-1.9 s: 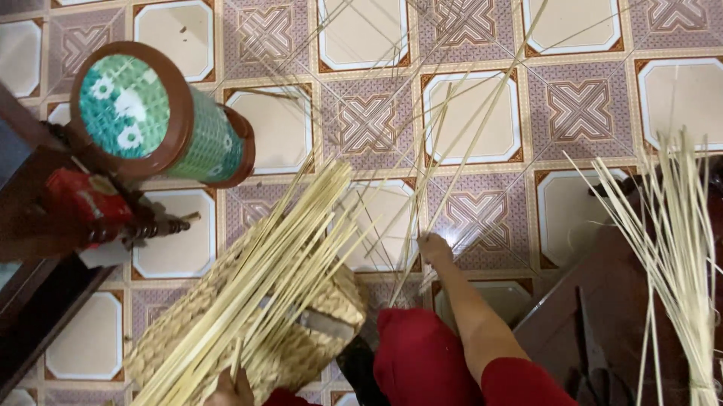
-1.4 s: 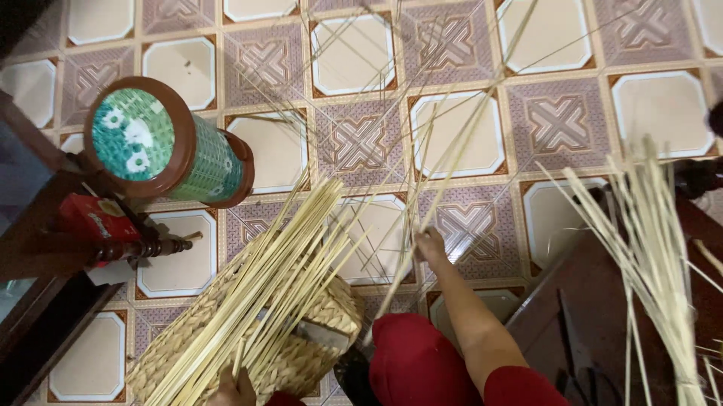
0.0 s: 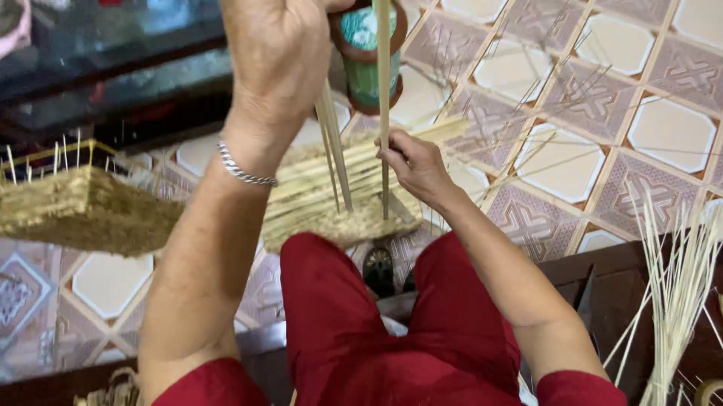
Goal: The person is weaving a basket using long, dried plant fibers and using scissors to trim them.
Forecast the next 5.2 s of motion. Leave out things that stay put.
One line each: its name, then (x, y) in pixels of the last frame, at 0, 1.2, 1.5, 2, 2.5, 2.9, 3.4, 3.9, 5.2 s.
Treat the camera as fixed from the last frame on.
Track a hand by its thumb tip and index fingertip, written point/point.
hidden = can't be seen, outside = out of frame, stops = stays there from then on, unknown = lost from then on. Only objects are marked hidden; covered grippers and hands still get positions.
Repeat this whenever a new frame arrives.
black-handled scissors: (585, 307) (585, 307) (585, 307) (585, 307) (590, 313) (578, 315) (600, 313) (498, 228) (496, 223)
small bundle of pale fiber strips: (328, 124) (328, 135) (365, 96) (341, 212) (335, 224) (330, 236) (334, 237) (326, 235) (340, 229)
long pale fiber strip: (384, 85) (348, 139) (403, 137) (487, 135) (469, 136) (469, 155) (490, 140) (492, 136) (529, 182)
left hand: outside (299, 12)/(321, 28) outside (410, 177)/(404, 169) (394, 189)/(384, 184) (408, 195)/(404, 200) (408, 194)/(403, 193) (410, 190)/(407, 190) (456, 205)/(453, 201)
right hand: (380, 152)/(381, 144) (357, 182)/(349, 171) (396, 208)/(392, 200) (574, 318)/(587, 316) (567, 344)/(593, 333) (581, 340)/(605, 333) (588, 315)/(605, 320) (510, 230)/(485, 220) (481, 235)/(482, 229)

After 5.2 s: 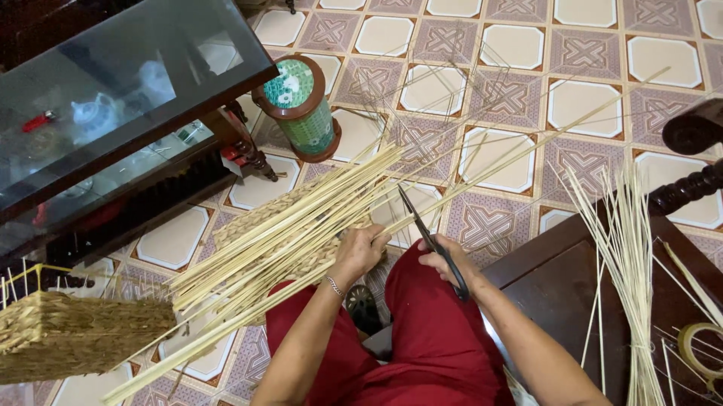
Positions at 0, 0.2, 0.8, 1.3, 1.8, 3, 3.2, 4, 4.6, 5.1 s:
black-handled scissors: (433, 242) (429, 241) (430, 244) (432, 236) (443, 235) (457, 245) (487, 254) (552, 316) (551, 313) (550, 311)
small bundle of pale fiber strips: (282, 295) (289, 293) (306, 292) (313, 281) (322, 271) (318, 266) (306, 255) (270, 290) (284, 270) (290, 260)
left hand: (389, 237)/(387, 234) (385, 237)/(384, 230) (385, 242)/(383, 243) (390, 233)/(383, 236) (401, 231)/(397, 233) (389, 232)/(381, 236) (358, 232)/(350, 229) (323, 256)/(312, 235) (318, 250)/(319, 244) (313, 250)/(313, 245)
right hand: (421, 259)/(422, 251) (424, 260)/(421, 248) (415, 248)/(417, 249) (418, 255)/(421, 248) (434, 257)/(429, 246) (440, 258)/(440, 253) (477, 268)/(488, 250) (550, 346)/(576, 324) (487, 245)/(491, 241) (418, 190)/(420, 188)

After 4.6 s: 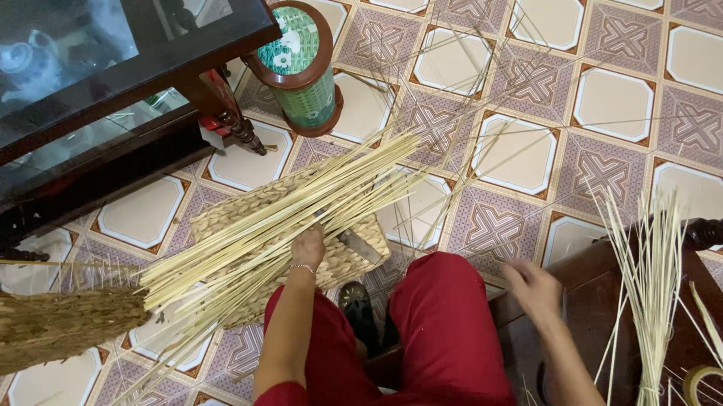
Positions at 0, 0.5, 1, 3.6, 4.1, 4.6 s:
small bundle of pale fiber strips: (277, 262) (285, 253) (280, 256) (464, 185) (467, 199) (472, 185)
long pale fiber strip: hidden hidden hidden (578, 142) (554, 111) (548, 95)
left hand: (316, 242)/(317, 235) (310, 243)/(311, 237) (325, 249)/(315, 243) (485, 161)/(497, 143) (489, 178)/(502, 163) (487, 177)/(501, 150)
right hand: (507, 268)/(512, 261) (433, 183)/(434, 180) (437, 170)/(431, 171) outside/(669, 38) (662, 35)/(623, 48) (529, 160)/(529, 143)

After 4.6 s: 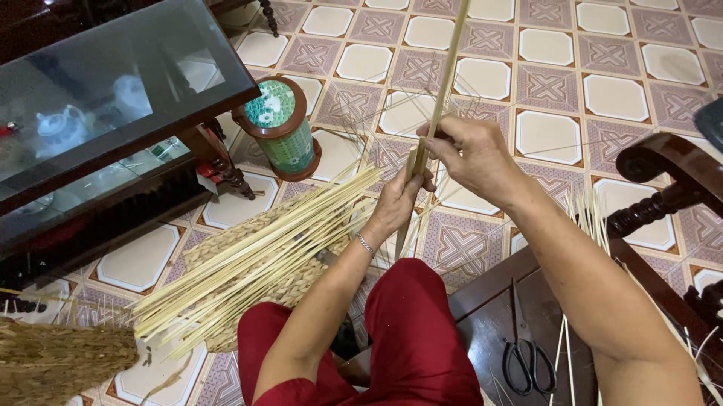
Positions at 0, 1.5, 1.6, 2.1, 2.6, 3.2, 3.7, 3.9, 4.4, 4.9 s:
black-handled scissors: (522, 343) (518, 343) (516, 341) (519, 329) (528, 331) (409, 296) (387, 292) (387, 290) (388, 295) (387, 298)
small bundle of pale fiber strips: (411, 186) (400, 156) (347, 199) (281, 325) (270, 351) (252, 357) (249, 359) (259, 358) (263, 361) (266, 365)
long pale fiber strip: (438, 107) (550, 52) (522, 106) (419, 206) (405, 213) (396, 207) (393, 212) (401, 216) (404, 222) (405, 222)
left hand: (420, 178)/(427, 157) (493, 98)/(487, 95) (443, 148)/(446, 132) (336, 279)/(338, 281) (330, 290)/(324, 300) (318, 292)/(315, 288) (318, 296)/(313, 290) (324, 301)/(320, 296) (331, 305)/(319, 314) (333, 311)/(323, 318)
right hand: (424, 142)/(422, 132) (514, 355)/(530, 341) (515, 357)/(530, 340) (512, 341)/(522, 333) (524, 343)/(544, 330) (414, 294)/(393, 281) (392, 296)/(375, 274) (389, 293)/(376, 270) (398, 289)/(373, 281) (383, 298)/(372, 291)

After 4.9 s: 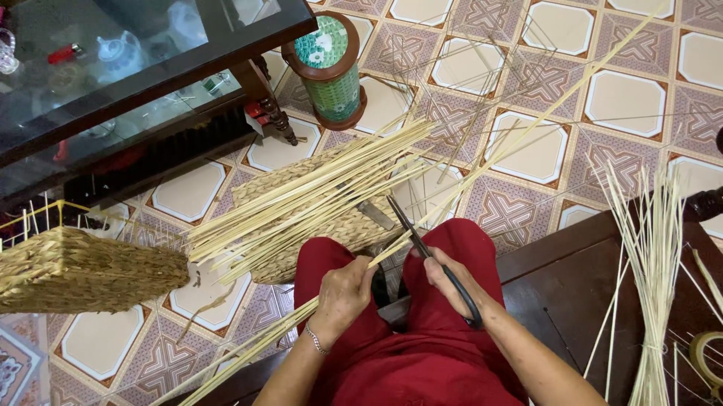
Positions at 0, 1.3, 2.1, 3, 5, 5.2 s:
black-handled scissors: (432, 262) (441, 285) (449, 289) (565, 306) (585, 300) (585, 300)
small bundle of pale fiber strips: (307, 307) (315, 316) (325, 315) (268, 250) (320, 195) (321, 81)
long pale fiber strip: (463, 186) (482, 214) (498, 214) hidden hidden hidden
long pale fiber strip: hidden hidden hidden hidden (513, 128) (537, 82)
left hand: (376, 267)/(365, 272) (384, 278)/(376, 272) (395, 286)/(386, 283) (311, 217)/(301, 222) (323, 204)/(316, 200) (342, 72)/(330, 74)
right hand: (429, 261)/(415, 253) (428, 302)/(426, 289) (431, 294)/(426, 281) (552, 322)/(581, 301) (483, 169)/(488, 166) (509, 120)/(516, 114)

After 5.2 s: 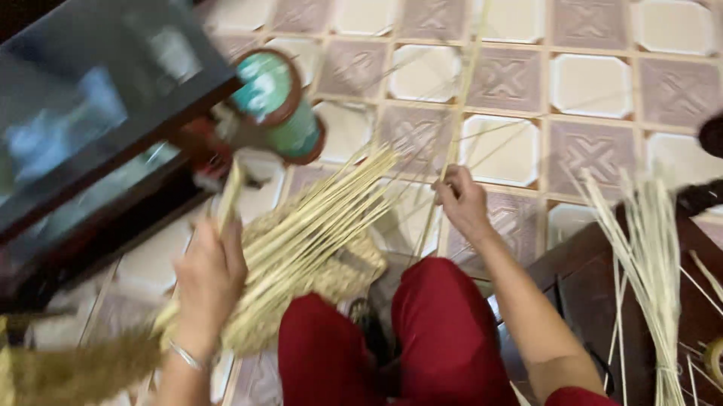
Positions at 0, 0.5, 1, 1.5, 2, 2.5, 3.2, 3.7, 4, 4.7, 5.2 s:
black-handled scissors: (568, 327) (568, 327) (568, 327) (568, 327) (568, 327) (568, 327) (562, 355) (551, 357) (579, 359) (452, 344) (455, 342)
small bundle of pale fiber strips: (215, 242) outside outside outside (117, 298) (236, 346) (301, 399) (301, 400) outside outside outside
long pale fiber strip: (454, 141) (317, 240) (165, 340) (143, 355) (123, 295) (299, 230) (395, 284) (403, 284) (401, 290) (401, 336) (405, 336)
left hand: (236, 224)/(225, 228) outside outside/(38, 322) outside/(7, 394) outside/(59, 369) (272, 323)/(276, 296) (350, 353)/(351, 339) (362, 345)/(364, 343) (365, 350)/(367, 351) (380, 370)/(372, 365) (386, 371)/(377, 366)
right hand: (438, 184)/(443, 174) (323, 300)/(322, 293) (244, 352)/(237, 342) (241, 340)/(234, 328) (242, 339)/(241, 311) outside (539, 391)/(552, 374) (556, 385)/(578, 369) (582, 376)/(576, 367) (455, 367)/(438, 339) (445, 374)/(447, 359)

